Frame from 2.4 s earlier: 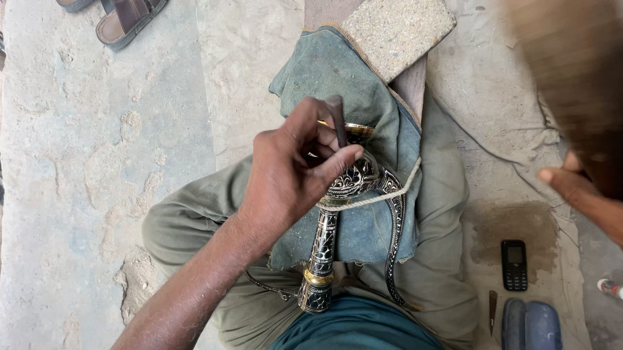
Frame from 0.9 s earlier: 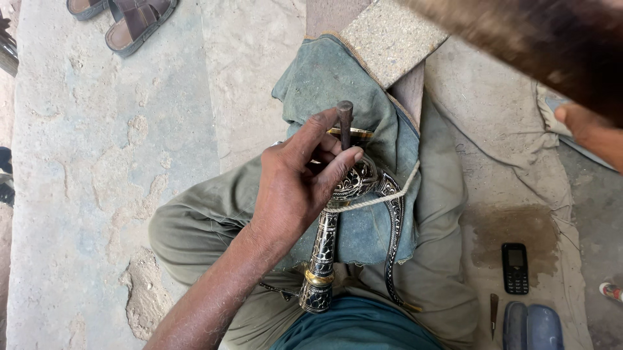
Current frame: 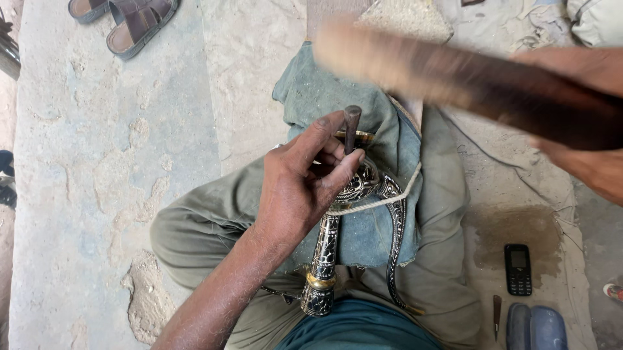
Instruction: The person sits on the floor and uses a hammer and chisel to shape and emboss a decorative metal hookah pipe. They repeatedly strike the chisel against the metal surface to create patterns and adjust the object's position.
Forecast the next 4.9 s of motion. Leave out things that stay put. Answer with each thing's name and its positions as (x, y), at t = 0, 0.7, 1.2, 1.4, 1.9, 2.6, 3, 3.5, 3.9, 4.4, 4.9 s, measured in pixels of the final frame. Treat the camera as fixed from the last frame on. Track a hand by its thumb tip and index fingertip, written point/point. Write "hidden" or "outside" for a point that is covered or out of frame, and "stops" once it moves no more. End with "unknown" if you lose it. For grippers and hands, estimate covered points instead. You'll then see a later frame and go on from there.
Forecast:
small steel chisel: (350, 134) (352, 131) (350, 137) (357, 134) (329, 122) (329, 128) (328, 127) (330, 129) (336, 130) (334, 131) (359, 112)
wooden mallet stick: (477, 86) (546, 55) (560, 64) (577, 63) (524, 118) (471, 43) (448, 67) (418, 74) (424, 80) (516, 29) (589, 98)
left hand: (358, 156)/(347, 112) (358, 156)/(350, 113) (360, 157)/(345, 120) (362, 162)/(353, 120) (351, 149)/(334, 100) (349, 146)/(324, 124) (349, 143)/(326, 124) (348, 145)/(327, 118) (351, 145)/(330, 112) (350, 144)/(331, 113) (366, 144)/(368, 94)
right hand: (533, 129)/(513, 116) (522, 120)/(528, 101) (537, 122)/(558, 96) (533, 130)/(547, 102) (550, 164)/(566, 126) (541, 99)/(543, 83) (528, 87)/(494, 41) (502, 85)/(457, 40) (494, 93)/(456, 48) (508, 107)/(494, 64) (532, 149)/(547, 116)

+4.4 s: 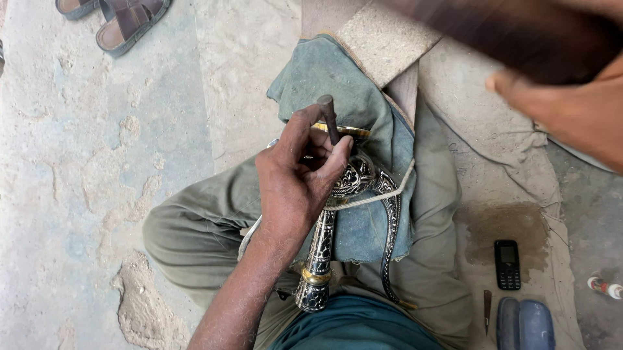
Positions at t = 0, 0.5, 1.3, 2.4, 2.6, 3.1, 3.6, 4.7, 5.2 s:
small steel chisel: (332, 125) (357, 107) (392, 147) (401, 151) (403, 153) (405, 157) (411, 161) (373, 126) (356, 122)
wooden mallet stick: (506, 29) (572, 97) (574, 192) (509, 223) (511, 225) (575, 251) (561, 293) (583, 199) (562, 83)
left hand: (348, 139)/(329, 108) (364, 138)/(366, 90) (383, 167)/(413, 129) (386, 169)/(426, 135) (383, 170)/(422, 138) (382, 171)/(422, 141) (380, 176)/(423, 146) (365, 151)/(376, 109) (355, 152)/(354, 112)
right hand: (499, 104)/(486, 62) (520, 145)/(534, 114) (498, 251)/(503, 233) (501, 276)/(512, 254) (502, 276)/(510, 251) (501, 275)/(518, 253) (523, 259)/(540, 268) (527, 205)/(540, 199) (528, 152)/(525, 127)

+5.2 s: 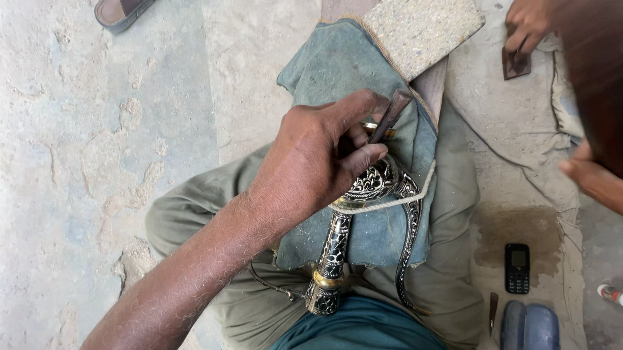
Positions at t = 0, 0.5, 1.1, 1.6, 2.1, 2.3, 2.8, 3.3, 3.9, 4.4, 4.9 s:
small steel chisel: (386, 122) (185, 116) (388, 128) (349, 125) (367, 124) (353, 117) (441, 165) (443, 178) (444, 170) (439, 170) (432, 169)
wooden mallet stick: (596, 83) (603, 176) (589, 236) (523, 73) outside (585, 55) (602, 224) (597, 234) (605, 271) (622, 224) outside
left hand: (381, 154)/(384, 112) (256, 131)/(215, 105) (386, 161)/(390, 112) (372, 145)/(345, 139) (382, 154)/(368, 126) (375, 141)/(359, 114) (424, 184)/(467, 148) (434, 185)/(475, 163) (431, 182)/(474, 149) (427, 189)/(461, 156) (423, 186)/(456, 148)
right hand: (550, 155)/(550, 127) (536, 227)/(557, 213) (532, 247)/(564, 219) outside (579, 127)/(590, 83) (567, 128)/(579, 97) (506, 267)/(525, 240) (525, 255)/(544, 252) (541, 262)/(553, 250) (557, 232)/(580, 205) (556, 218)/(583, 189)

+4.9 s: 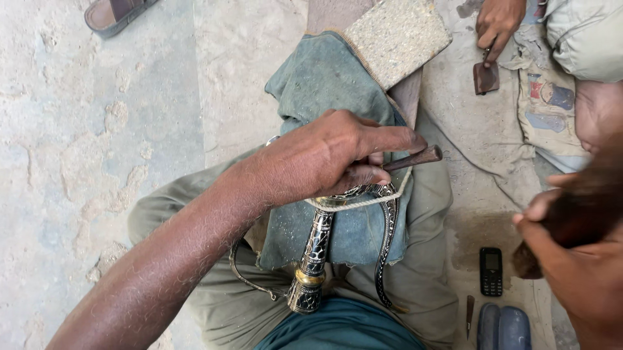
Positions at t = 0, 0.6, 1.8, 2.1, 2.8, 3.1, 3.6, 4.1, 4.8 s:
small steel chisel: (406, 161) (411, 156) (405, 156) (401, 140) (408, 141) (391, 114) (381, 139) (390, 169) (386, 137)
wooden mallet stick: (582, 209) (587, 210) (583, 201) (591, 220) (521, 150) (584, 215) (584, 255) (597, 290) (568, 299)
left hand: (398, 177)/(427, 142) (392, 180)/(427, 138) (393, 176)/(427, 136) (385, 168)/(406, 122) (384, 167)/(410, 112) (390, 149)/(403, 106) (363, 163)/(384, 122) (377, 181)/(407, 154) (387, 159)/(406, 125)
right hand: (524, 213)/(546, 186) (538, 210)/(559, 190) (532, 205)/(528, 188) (545, 204)/(576, 185) (539, 214)/(551, 227) (522, 225)/(546, 199) (527, 271)/(562, 225) (504, 289)/(528, 271) (478, 286)/(503, 277)

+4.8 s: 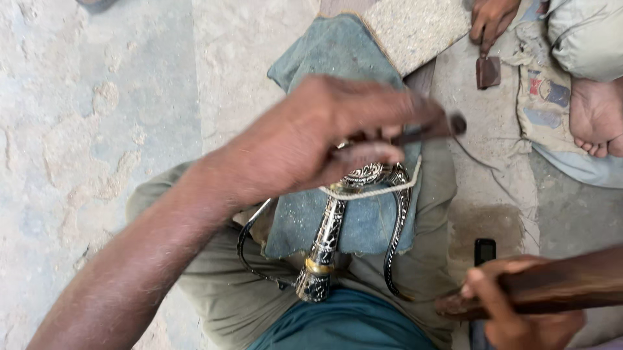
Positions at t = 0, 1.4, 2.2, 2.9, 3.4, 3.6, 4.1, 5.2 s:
small steel chisel: (419, 133) (401, 156) (402, 166) (410, 174) (413, 176) (412, 181) (407, 184) (343, 116)
wooden mallet stick: (550, 287) (532, 212) (517, 234) (569, 249) (593, 317) (584, 311) (503, 262) (561, 182)
left hand: (418, 155)/(441, 122) (390, 176)/(422, 136) (378, 183)/(425, 144) (383, 188)/(435, 159) (385, 191)/(435, 161) (386, 190)/(433, 158) (378, 192)/(428, 175) (354, 148)/(340, 123)
right hand: (468, 277)/(492, 268) (503, 272)/(523, 255) (501, 285)/(524, 272) (499, 287)/(520, 287) (518, 289)/(534, 293) (510, 287)/(532, 281) (509, 309)/(509, 291) (506, 247)/(523, 226)

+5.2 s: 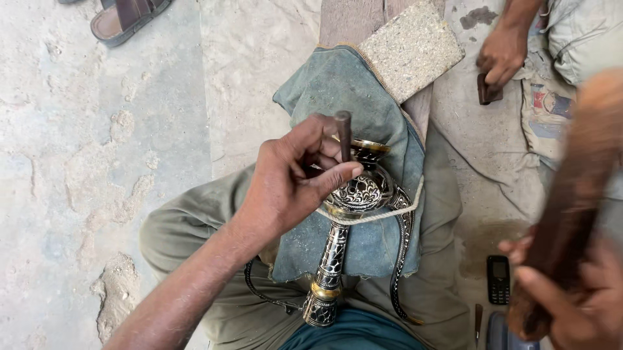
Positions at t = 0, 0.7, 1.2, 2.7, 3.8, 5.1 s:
small steel chisel: (345, 141) (363, 132) (365, 132) (354, 132) (359, 132) (407, 145)
wooden mallet stick: (569, 199) (496, 68) (591, 64) (607, 65) (554, 69) (581, 200)
left hand: (356, 170)/(342, 147) (367, 165)/(362, 123) (369, 164)/(365, 121) (359, 164)/(350, 122) (362, 159)/(358, 121) (395, 175)/(406, 139)
right hand: (516, 266)/(532, 244) (565, 136)/(556, 91) (549, 126)/(549, 69) (538, 124)/(518, 86) (570, 131)/(543, 89) (538, 169)/(549, 157)

